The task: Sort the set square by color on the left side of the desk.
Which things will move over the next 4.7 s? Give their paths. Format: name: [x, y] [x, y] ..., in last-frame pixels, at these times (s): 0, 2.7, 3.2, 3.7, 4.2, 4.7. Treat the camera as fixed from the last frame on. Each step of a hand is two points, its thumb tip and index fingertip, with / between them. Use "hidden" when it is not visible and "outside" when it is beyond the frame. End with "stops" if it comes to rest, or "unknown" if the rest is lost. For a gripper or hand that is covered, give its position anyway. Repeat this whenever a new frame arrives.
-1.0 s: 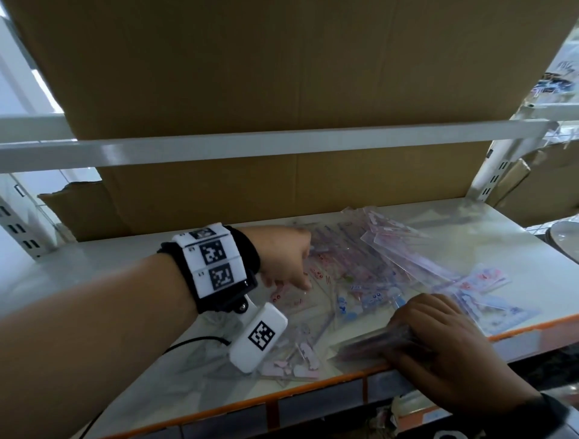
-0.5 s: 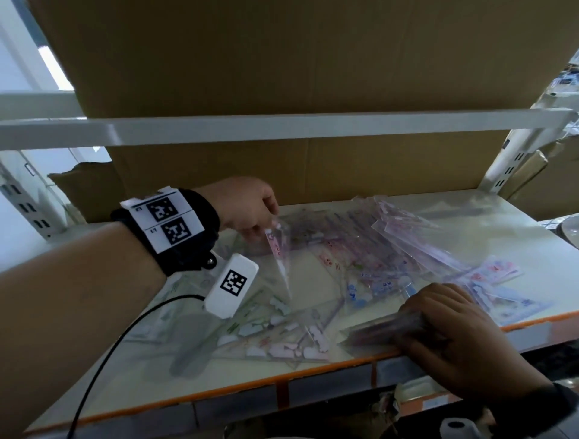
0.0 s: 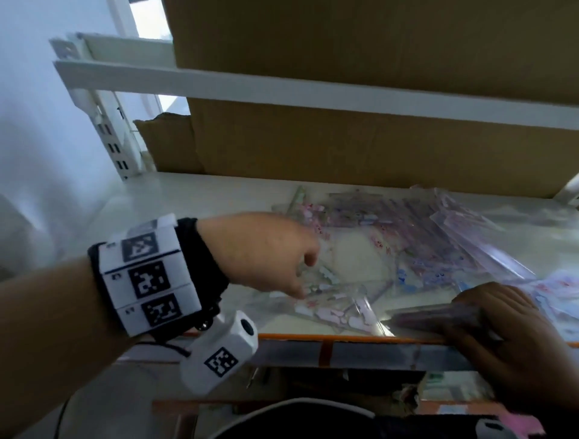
plain clear set square: hidden [277, 226] [318, 263] [294, 232] [264, 251] [270, 253]
left hand: [312, 296]/[313, 264] [291, 241]/[252, 227] [315, 259]/[281, 264] [283, 227]/[287, 222] [253, 251]/[257, 250] [263, 261]/[281, 232]
right hand: [453, 323]/[451, 314] [435, 284]/[443, 305] unknown

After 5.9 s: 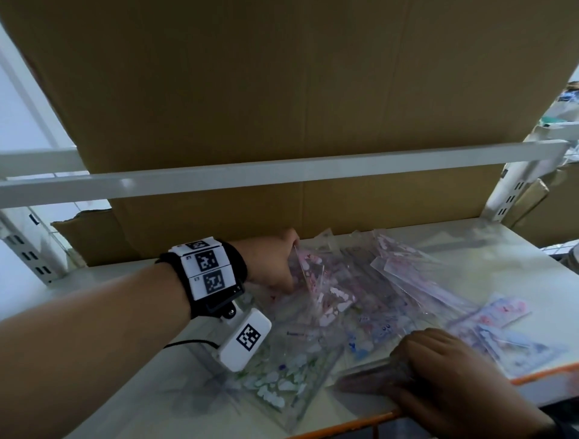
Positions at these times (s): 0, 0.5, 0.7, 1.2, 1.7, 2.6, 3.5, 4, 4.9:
bunch of cartoon-printed rulers: [315, 276] [326, 276] [323, 264] [303, 260] [297, 309] hidden [308, 361] stops
long pale purple ruler packets: [418, 281] [418, 281] [418, 281] [418, 281] [418, 281] [433, 291] [417, 283] stops
left hand: [294, 291]/[299, 250] [317, 283]/[334, 237] [310, 267]/[312, 215] [292, 249]/[290, 230] [280, 279]/[274, 284] [414, 301]/[418, 251] [335, 245]/[344, 238] [337, 263]/[356, 252] [302, 342]/[312, 325]
right hand: [386, 385]/[401, 376] [387, 387]/[403, 379] [389, 387]/[405, 379] [389, 391]/[402, 379] [388, 390]/[399, 378] [395, 394]/[403, 376] [390, 396]/[402, 382] stops

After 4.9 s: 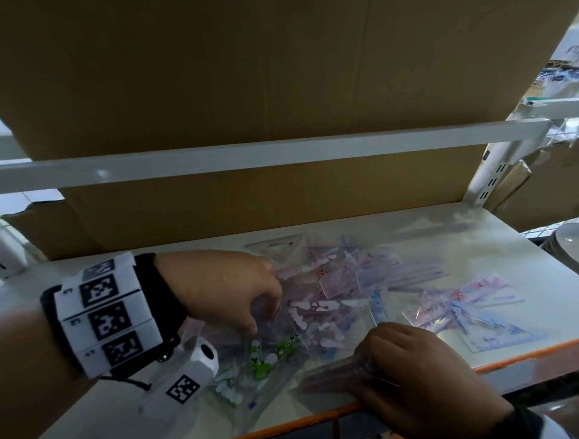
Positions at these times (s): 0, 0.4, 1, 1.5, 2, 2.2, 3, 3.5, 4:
stack of clear set squares: [337, 374] [339, 375] [362, 348] [350, 382] [356, 392] [342, 373] [326, 385] [326, 386] [345, 378]
clear pinkish set square: hidden [280, 265] [333, 311] hidden hidden hidden hidden hidden hidden
small clear set square: [278, 247] [278, 247] [278, 247] [278, 247] [278, 247] [278, 247] [288, 241] [288, 221] [306, 317]
left hand: [265, 336]/[276, 318] [276, 296]/[294, 260] [324, 317]/[328, 313] [340, 375]/[318, 393] [361, 400]/[333, 354] [352, 407]/[308, 358] [292, 265]/[268, 251] [291, 223]/[280, 224] [291, 326]/[303, 315]
right hand: [351, 388]/[363, 376] [351, 388]/[365, 375] [373, 365]/[375, 349] [363, 392]/[360, 367] [357, 391]/[359, 365] [351, 387]/[361, 369] [351, 353]/[358, 360] [351, 385]/[357, 373] [361, 400]/[382, 379]

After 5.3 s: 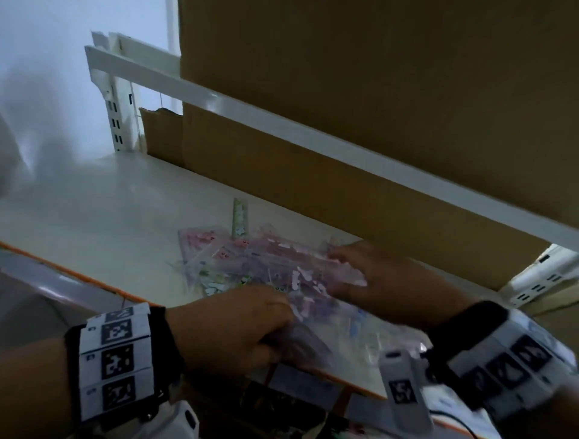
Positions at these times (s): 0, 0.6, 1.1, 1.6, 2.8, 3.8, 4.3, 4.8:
stack of clear set squares: [297, 342] [299, 340] [299, 343] [300, 340] [294, 330] [299, 335] stops
pink straight ruler: [330, 265] [316, 226] [366, 228] [353, 255] [353, 255] hidden hidden hidden
blue patterned set square: hidden hidden hidden [374, 300] [359, 310] [365, 307] [368, 304] hidden
left hand: [283, 350]/[285, 335] [293, 354]/[274, 341] [294, 352]/[278, 341] [295, 355]/[274, 341] [293, 344]/[277, 325] [298, 347]/[278, 329] stops
right hand: [323, 288]/[323, 250] [354, 273]/[344, 260] [403, 271]/[394, 259] [380, 281]/[374, 264] [406, 320]/[403, 321] [378, 320]/[349, 274] [382, 318]/[376, 292] [398, 274]/[398, 269]

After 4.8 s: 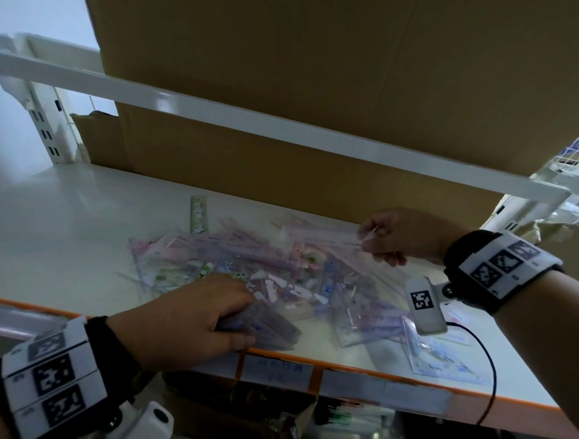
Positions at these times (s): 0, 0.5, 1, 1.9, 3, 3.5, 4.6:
clear plastic ruler sleeve: [326, 239] [393, 284] stops
transparent set square: hidden hidden [341, 272] [284, 311] hidden hidden hidden
clear lilac-tinted set square: hidden hidden hidden hidden [338, 289] [339, 282] [311, 282]
left hand: [259, 338]/[241, 319] [260, 336]/[243, 319] [260, 336]/[245, 317] [256, 340]/[245, 318] [254, 345]/[227, 325] [255, 342]/[233, 323] [255, 343]/[247, 316]
right hand: [361, 246]/[360, 242] [399, 270]/[397, 262] [342, 293]/[339, 297] [287, 304]/[286, 309] [332, 293]/[370, 293] [339, 279]/[356, 287] [325, 262]/[318, 252]

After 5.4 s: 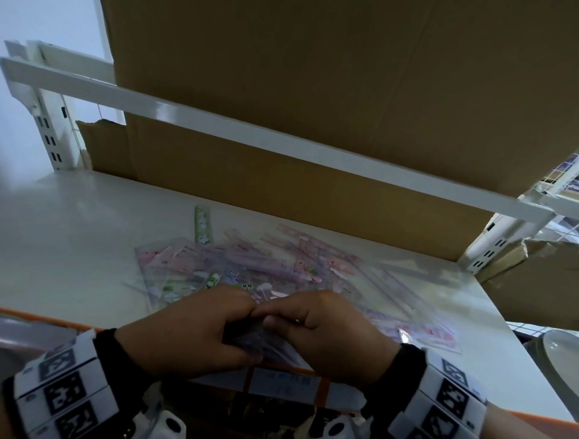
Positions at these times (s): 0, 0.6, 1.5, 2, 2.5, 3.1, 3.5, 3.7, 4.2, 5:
clear plastic ruler sleeve: [403, 294] [373, 276] [333, 252] [378, 270] [380, 274] [384, 279] [387, 284] stops
thin transparent set square: hidden hidden hidden hidden hidden [341, 273] [354, 249] [314, 288] [276, 318] hidden
left hand: [259, 358]/[251, 333] [263, 361]/[244, 336] [263, 359]/[241, 336] [263, 358]/[243, 334] [262, 359]/[246, 335] [263, 357]/[246, 334] [265, 358]/[241, 335] [265, 356]/[255, 329] [266, 358]/[260, 327] [264, 360]/[268, 317]
right hand: [267, 321]/[247, 314] [356, 275]/[355, 265] [356, 260]/[358, 264] [380, 263]/[380, 275] [341, 281]/[354, 265] [339, 288]/[346, 256] [365, 246]/[367, 244] [324, 281]/[320, 280] [286, 321]/[277, 321] [276, 323]/[268, 328]

